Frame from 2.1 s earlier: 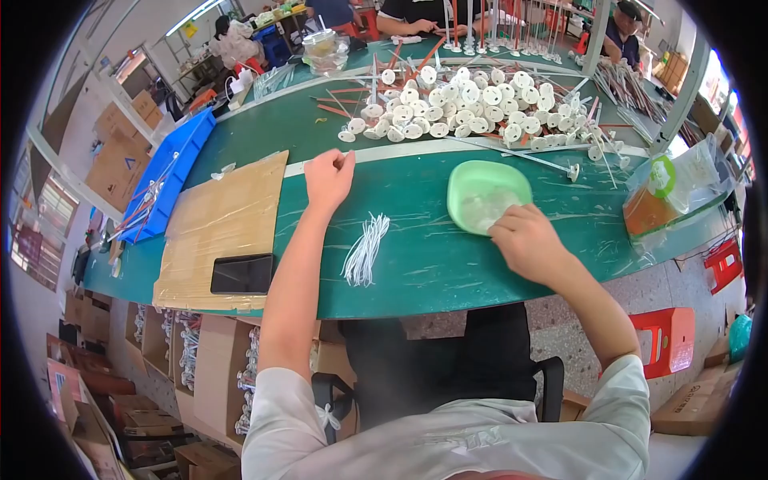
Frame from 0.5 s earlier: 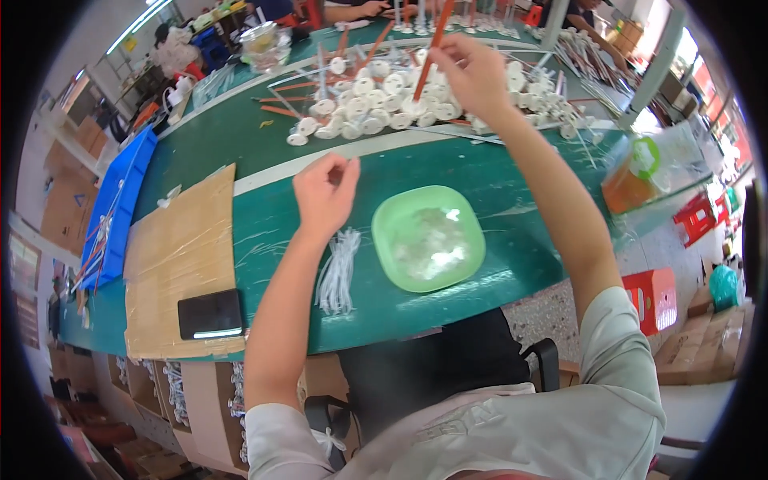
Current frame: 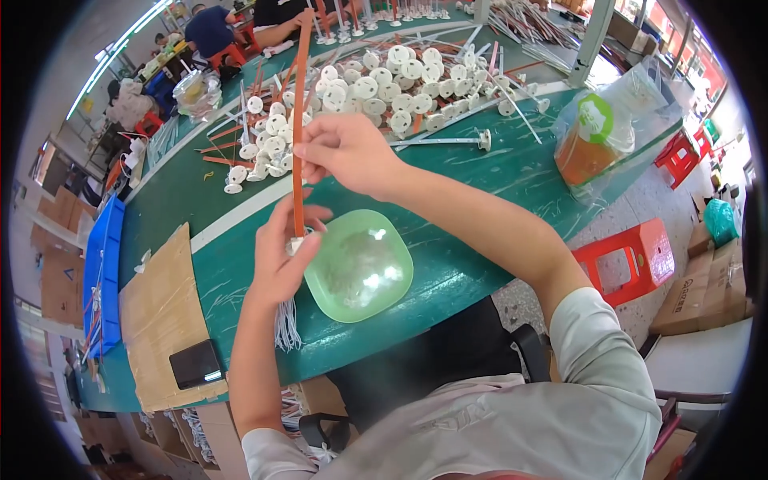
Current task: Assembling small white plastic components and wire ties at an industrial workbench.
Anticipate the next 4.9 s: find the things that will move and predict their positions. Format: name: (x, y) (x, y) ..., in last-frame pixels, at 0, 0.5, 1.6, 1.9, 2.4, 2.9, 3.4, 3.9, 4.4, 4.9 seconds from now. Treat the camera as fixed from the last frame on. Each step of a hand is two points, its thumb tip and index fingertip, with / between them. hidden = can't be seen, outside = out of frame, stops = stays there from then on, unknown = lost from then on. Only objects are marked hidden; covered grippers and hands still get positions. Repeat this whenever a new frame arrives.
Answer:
LED strip with round white base: (298, 138) (265, 191) (244, 221) (251, 235) (210, 252) (216, 247) (244, 257) stops
left hand: (320, 232)/(308, 188) (288, 215)/(312, 185) (313, 231)/(325, 202) (309, 228)/(316, 200) (305, 214)/(283, 197) (294, 214)/(282, 193) (299, 226)/(298, 189) (308, 231)/(303, 195) (306, 232)/(306, 197) (300, 240)/(310, 204)
right hand: (298, 153)/(296, 154) (322, 242)/(318, 232) (342, 218)/(328, 212) (333, 215)/(320, 208) (355, 235)/(357, 229) (346, 231)/(347, 228) (328, 220)/(322, 213) (329, 222)/(323, 219) (329, 226)/(325, 221) (329, 241)/(315, 236)

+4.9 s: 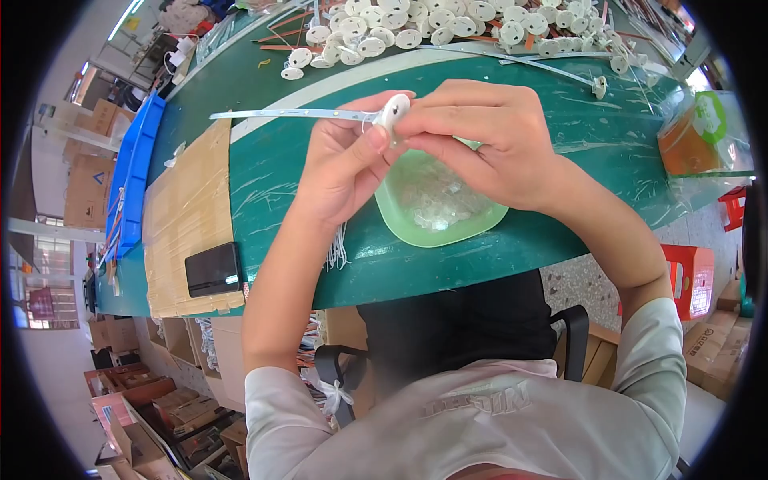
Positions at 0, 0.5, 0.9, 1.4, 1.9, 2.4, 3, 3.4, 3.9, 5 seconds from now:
LED strip with round white base: (306, 114) (299, 131) (293, 130) (299, 133) (212, 98) (185, 183) (185, 206) stops
LED strip with round white base: (557, 71) (557, 71) (557, 71) (557, 71) (557, 71) (557, 71) (518, 60) (525, 67) (485, 44) (342, 69)
left hand: (378, 128)/(397, 88) (388, 127)/(397, 83) (388, 120)/(393, 81) (402, 132)/(400, 85) (275, 85)/(265, 86) (218, 197)/(198, 194) (322, 89)/(328, 101) (334, 95)/(337, 109) (400, 135)/(404, 88) (398, 155)/(420, 119)
right hand: (420, 136)/(405, 124) (423, 125)/(419, 119) (418, 128)/(414, 118) (424, 127)/(418, 121) (441, 94)/(437, 84) (426, 118)/(428, 115) (542, 68)/(542, 64) (549, 72)/(546, 61) (486, 28)/(479, 31) (432, 139)/(418, 123)

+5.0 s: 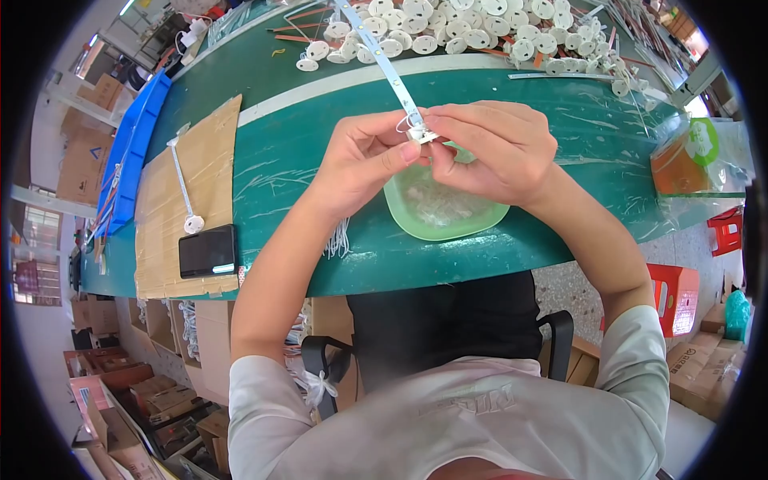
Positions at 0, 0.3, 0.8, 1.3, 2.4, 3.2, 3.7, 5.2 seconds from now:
LED strip with round white base: (382, 60) (379, 75) (374, 52) outside hidden hidden hidden hidden
LED strip with round white base: hidden hidden hidden hidden hidden (354, 2) outside (342, 80)
left hand: (412, 148)/(434, 119) (387, 134)/(416, 106) (406, 135)/(423, 101) (385, 104)/(383, 64) (264, 77)/(294, 75) (300, 78)/(312, 98) (373, 64)/(415, 61) (364, 99)/(371, 85)
right hand: (443, 138)/(434, 121) (437, 130)/(421, 116) (435, 124)/(428, 111) (342, 44)/(345, 41) (210, 233)/(203, 224) (356, 0)/outside (404, 95)/(396, 65) (432, 193)/(423, 177)

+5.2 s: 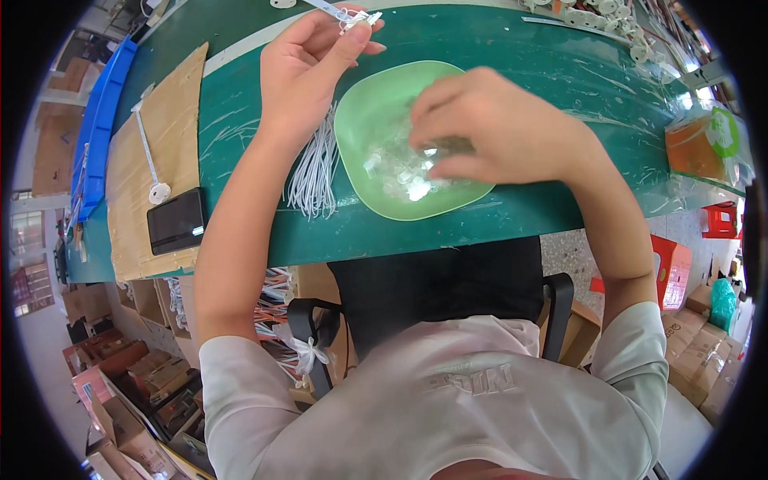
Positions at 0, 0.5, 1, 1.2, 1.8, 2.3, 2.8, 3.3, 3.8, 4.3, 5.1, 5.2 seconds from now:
LED strip with round white base: (326, 8) (344, 17) (303, 6) (302, 6) (301, 19) (284, 15) (280, 22) (273, 94) (281, 92) (276, 83) (265, 38) (261, 35)
left hand: (355, 26)/(362, 13) (355, 41)/(378, 21) (341, 38)/(367, 13) (351, 37)/(374, 11) (353, 43)/(391, 12) (269, 21)/outside (258, 36)/outside (360, 77)/outside (379, 83)/(390, 15) (394, 90)/(405, 25) (405, 76)/(401, 6) (405, 78)/(398, 4)
right hand: (437, 140)/(427, 119) (434, 132)/(431, 121) (423, 115)/(410, 104) (423, 107)/(412, 95) (418, 99)/(439, 81) (403, 98)/(406, 84) (409, 98)/(410, 89) (447, 78)/(453, 69) (443, 86)/(445, 74) (436, 91)/(437, 79) (448, 49)/(443, 31) (445, 51)/(439, 36)

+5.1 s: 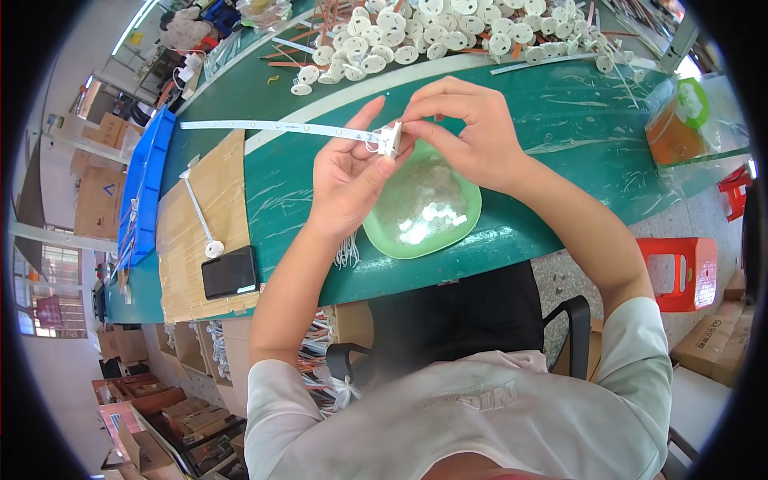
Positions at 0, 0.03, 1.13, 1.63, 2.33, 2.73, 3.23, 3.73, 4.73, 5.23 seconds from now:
LED strip with round white base: (290, 127) (287, 125) (206, 201) stops
LED strip with round white base: hidden hidden (266, 60) (280, 49) (304, 101) (338, 131) (330, 118) (280, 124) (283, 151) (294, 154)
left hand: (387, 155)/(380, 97) (388, 156)/(379, 96) (284, 92)/(292, 106) (322, 101)/(331, 116) (364, 145)/(392, 124) (367, 146)/(386, 121) (342, 131)/(351, 114) (350, 142)/(355, 103) (356, 172)/(352, 120) (363, 160)/(356, 126)
right hand: (418, 126)/(411, 114) (418, 127)/(410, 116) (447, 68)/(447, 62) (332, 46)/(326, 39) (397, 143)/(381, 136) (387, 146)/(375, 135) (422, 162)/(428, 156) (399, 154)/(395, 152) (388, 164)/(380, 155) (389, 146)/(388, 143)

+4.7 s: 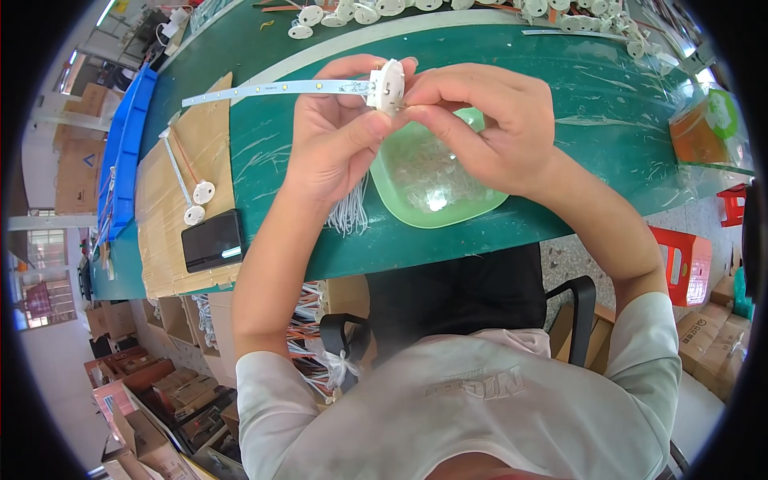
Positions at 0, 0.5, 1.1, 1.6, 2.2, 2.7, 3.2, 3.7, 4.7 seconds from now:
LED strip with round white base: (286, 88) (301, 92) (284, 57) (192, 141) (184, 178) stops
LED strip with round white base: hidden hidden hidden hidden (255, 10) (251, 12) (247, 56) (349, 70) (268, 42)
left hand: (381, 120)/(378, 57) (389, 106)/(380, 65) (403, 94)/(398, 50) (221, 163)/(205, 167) (305, 57)/(304, 84) (309, 48)/(318, 73) (396, 76)/(419, 68) (399, 99)/(420, 77) (371, 69)/(372, 52)
right hand: (420, 115)/(412, 102) (424, 92)/(425, 88) (426, 90)/(417, 72) (432, 72)/(432, 64) outside (331, 18)/(318, 17) (426, 92)/(405, 71) (434, 87)/(414, 68) (440, 130)/(425, 120)

